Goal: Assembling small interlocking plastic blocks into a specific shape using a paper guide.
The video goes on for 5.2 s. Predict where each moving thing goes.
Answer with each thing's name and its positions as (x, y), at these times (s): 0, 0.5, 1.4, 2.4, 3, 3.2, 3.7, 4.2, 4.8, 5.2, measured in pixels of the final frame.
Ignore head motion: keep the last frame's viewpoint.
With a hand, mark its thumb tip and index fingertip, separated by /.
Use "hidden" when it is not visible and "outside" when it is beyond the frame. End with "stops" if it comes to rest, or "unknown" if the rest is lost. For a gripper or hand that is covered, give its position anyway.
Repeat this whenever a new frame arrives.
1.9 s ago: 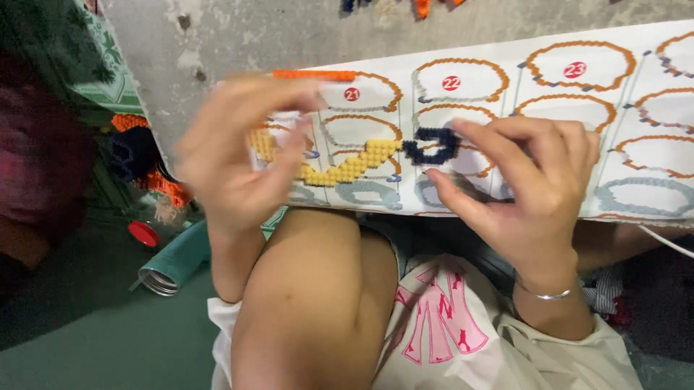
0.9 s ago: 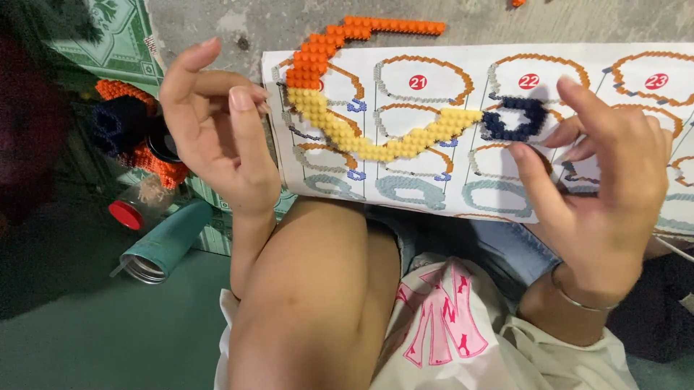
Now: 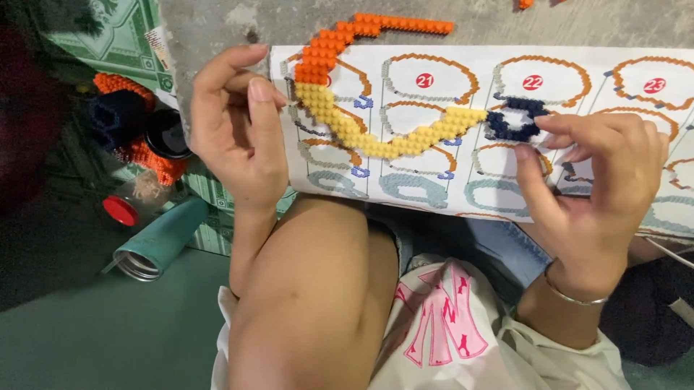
orange, yellow and navy block assembly: (382, 149) (384, 152) (392, 155) (426, 154) (426, 154) (502, 127) (402, 92) (407, 86) (404, 83) (397, 80)
small navy block: hidden hidden hidden (504, 38) (529, 80) (532, 85) (565, 101) (568, 104) (566, 103) hidden
left hand: (260, 83)/(253, 53) (264, 85)/(260, 54) (284, 68)/(268, 10) (480, 52)/(504, 24) (524, 98)/(538, 77) (517, 101)/(550, 72) (539, 110)/(559, 94) (540, 110)/(550, 100) (543, 109)/(551, 95) (540, 99)/(539, 91)
right hand: (523, 150)/(544, 125) (526, 147)/(550, 118) (520, 145)/(521, 105) (521, 149)/(561, 100) (525, 148)/(562, 97) (526, 147)/(562, 96) (524, 149)/(564, 99) (524, 150)/(568, 96) (524, 150)/(560, 101) (525, 147)/(555, 104)

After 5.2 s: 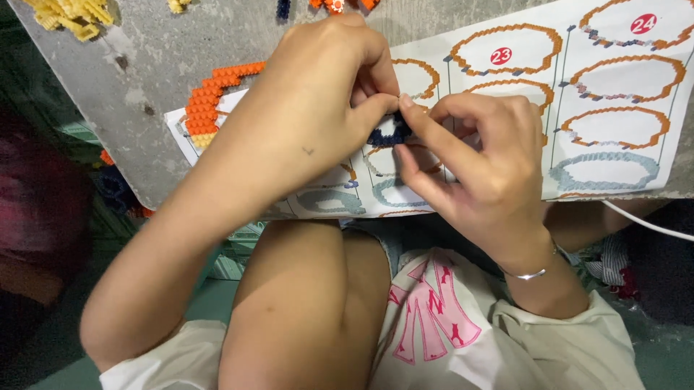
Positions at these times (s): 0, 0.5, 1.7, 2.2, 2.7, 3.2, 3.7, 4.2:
orange, yellow and navy block assembly: (203, 139) (230, 127) (219, 115) (218, 114) (217, 115) (215, 116) stops
left hand: (383, 103)/(374, 98) (386, 168)/(391, 162) (355, 169)/(363, 154) (355, 168)/(362, 155) (354, 166)/(361, 154) (353, 167)/(360, 155) (356, 161)/(360, 155) (360, 164)/(359, 153)
right hand: (405, 145)/(403, 104) (420, 170)/(410, 140) (413, 167)/(389, 153) (412, 170)/(391, 153) (411, 169)/(390, 155) (407, 168)/(387, 155) (405, 169)/(385, 149) (403, 188)/(387, 157)

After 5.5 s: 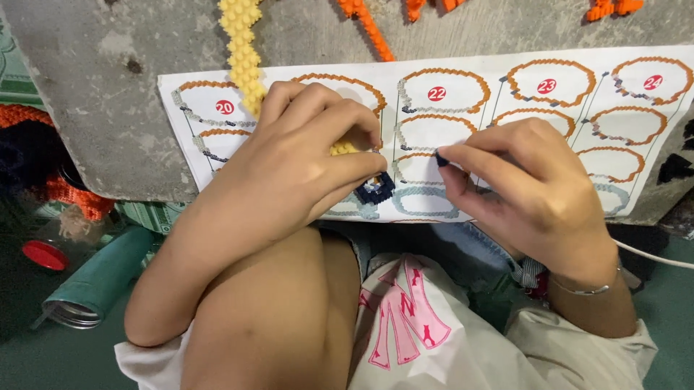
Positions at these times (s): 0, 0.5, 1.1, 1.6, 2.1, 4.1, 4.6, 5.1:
orange, yellow and navy block assembly: (249, 85) (245, 86) (245, 86) (243, 86) (244, 89) (338, 190) stops
small navy block: (441, 159) (391, 181) (391, 179) (388, 170) hidden hidden hidden hidden
right hand: (453, 168)/(448, 150) (407, 184)/(396, 171) (405, 183)/(395, 171) (401, 184)/(396, 169) (406, 205)/(389, 180) (465, 164)/(488, 111) stops

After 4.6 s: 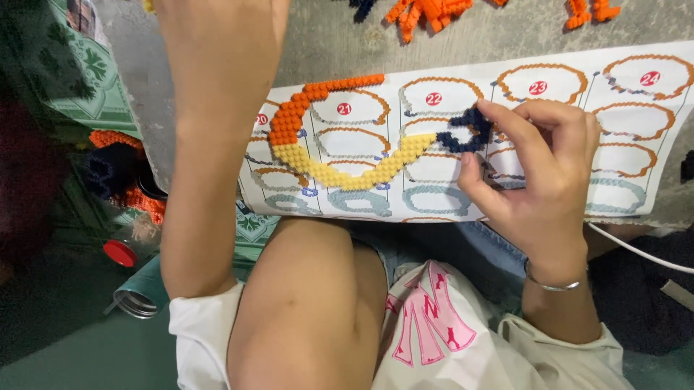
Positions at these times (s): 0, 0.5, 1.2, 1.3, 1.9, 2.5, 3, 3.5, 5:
orange, yellow and navy block assembly: (352, 181) (352, 181) (394, 164) (397, 164) (384, 171) (385, 167) (400, 158) (300, 141) (301, 143)
small navy block: hidden hidden hidden hidden hidden (421, 112) (425, 109) (450, 128) (450, 129)
right hand: (468, 156)/(483, 105) (468, 156)/(482, 106) (457, 164)/(471, 121) (458, 164)/(474, 120) (457, 163)/(472, 117) (457, 161)/(472, 117) (458, 161)/(477, 111) (458, 162)/(466, 125) (458, 162)/(463, 126)

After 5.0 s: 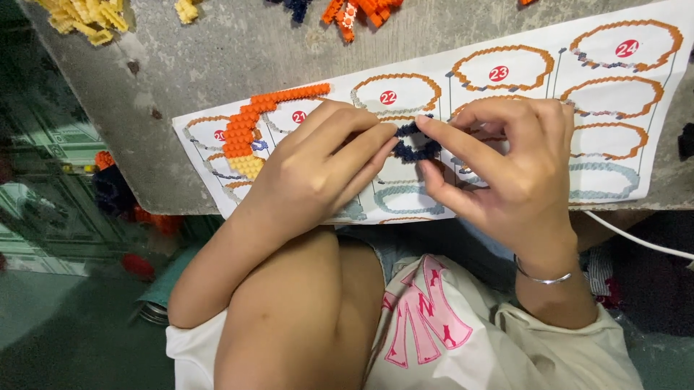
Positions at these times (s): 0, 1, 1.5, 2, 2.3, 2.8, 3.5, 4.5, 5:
orange, yellow and navy block assembly: (247, 166) (250, 169) (265, 180) (258, 171) (258, 168) (268, 173) (322, 186) (326, 177) (326, 177)
left hand: (388, 142)/(390, 130) (381, 149)/(393, 129) (395, 155)/(400, 139) (376, 155)/(391, 136) (378, 158)/(390, 138) (400, 161)/(402, 143) (135, 176)/(108, 148) (156, 151)/(105, 121) (157, 147)/(125, 117)
right hand: (425, 159)/(421, 122) (424, 159)/(419, 122) (421, 171)/(420, 127) (419, 164)/(416, 125) (416, 159)/(414, 124) (419, 165)/(418, 122) (437, 154)/(406, 122) (435, 149)/(433, 110) (439, 153)/(462, 139)

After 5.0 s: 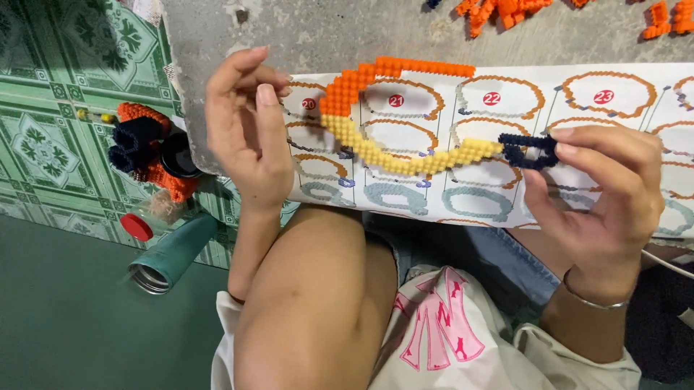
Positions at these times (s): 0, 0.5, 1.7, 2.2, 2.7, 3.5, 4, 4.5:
orange, yellow and navy block assembly: (403, 166) (410, 183) (428, 183) (428, 183) (428, 183) (431, 185) (428, 185) (450, 183)
left hand: (269, 93)/(258, 52) (262, 94)/(247, 53) (399, 105)/(388, 98) (612, 58)/(649, 25) (646, 42)/(674, 37) (591, 89)/(621, 78) (421, 118)/(432, 37) (420, 192)/(442, 165)
right hand: (524, 164)/(567, 151) (526, 187)/(549, 151) (579, 151)/(590, 148) (630, 176)/(593, 173) (625, 178)/(595, 181) (555, 163)/(578, 129) (523, 190)/(561, 127) (516, 189)/(533, 149)

